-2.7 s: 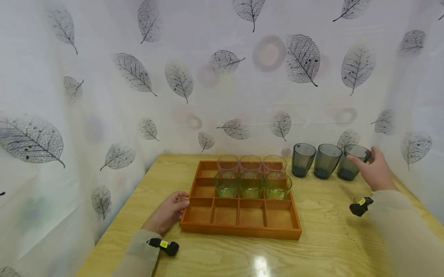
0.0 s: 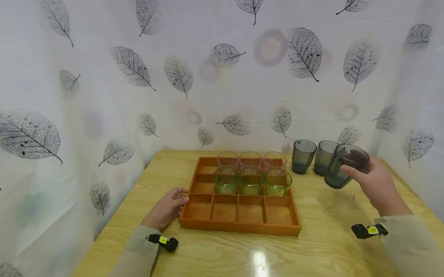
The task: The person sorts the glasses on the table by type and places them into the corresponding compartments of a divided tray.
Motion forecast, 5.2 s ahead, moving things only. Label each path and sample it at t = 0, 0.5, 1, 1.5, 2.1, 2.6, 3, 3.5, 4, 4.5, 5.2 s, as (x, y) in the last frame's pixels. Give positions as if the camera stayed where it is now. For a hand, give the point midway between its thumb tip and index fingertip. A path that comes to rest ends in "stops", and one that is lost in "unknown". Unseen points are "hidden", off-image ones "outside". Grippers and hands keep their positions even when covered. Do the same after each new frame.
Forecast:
dark gray glass: (345, 166) (318, 173) (288, 179) (259, 184) (232, 191) (225, 200) stops
right hand: (347, 159) (317, 167) (288, 170) (258, 176) (231, 185) (224, 195) (222, 198) (222, 198) (225, 193) (240, 179) (286, 161)

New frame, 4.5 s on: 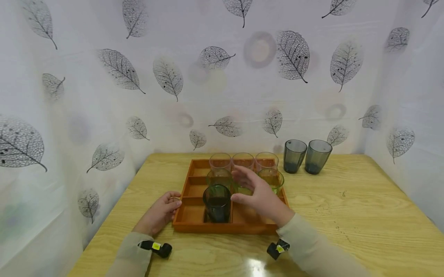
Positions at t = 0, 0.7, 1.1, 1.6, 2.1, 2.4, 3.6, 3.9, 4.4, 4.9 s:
dark gray glass: (317, 157) (317, 157) (317, 157) (317, 157) (317, 157) (318, 156) (318, 159) (321, 162) (321, 162) (314, 167)
right hand: (233, 181) (277, 162) (305, 151) (327, 142) (324, 144) (319, 150) (319, 153) (321, 155) (321, 156) (312, 161)

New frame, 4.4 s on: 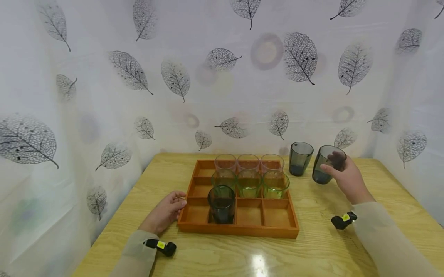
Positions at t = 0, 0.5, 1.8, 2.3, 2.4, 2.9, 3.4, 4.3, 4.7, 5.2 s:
dark gray glass: (327, 165) (320, 169) (283, 188) (263, 195) (260, 196) (251, 204) stops
right hand: (328, 159) (319, 163) (281, 183) (261, 190) (257, 193) (249, 200) (247, 202) (253, 196) (263, 184) (289, 160)

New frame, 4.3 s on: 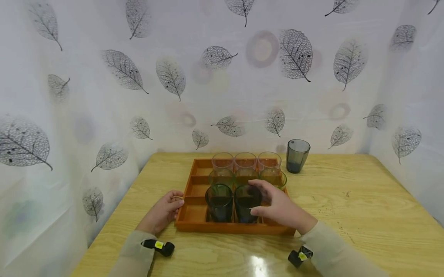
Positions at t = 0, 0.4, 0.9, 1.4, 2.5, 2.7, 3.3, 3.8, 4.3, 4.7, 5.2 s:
dark gray glass: (297, 156) (297, 156) (297, 156) (297, 156) (296, 157) (296, 156) (299, 160) (304, 163) (302, 173) (290, 187) (281, 202)
right hand: (250, 194) (260, 182) (286, 158) (307, 142) (299, 148) (298, 149) (301, 150) (306, 155) (302, 165) (293, 179) (282, 195)

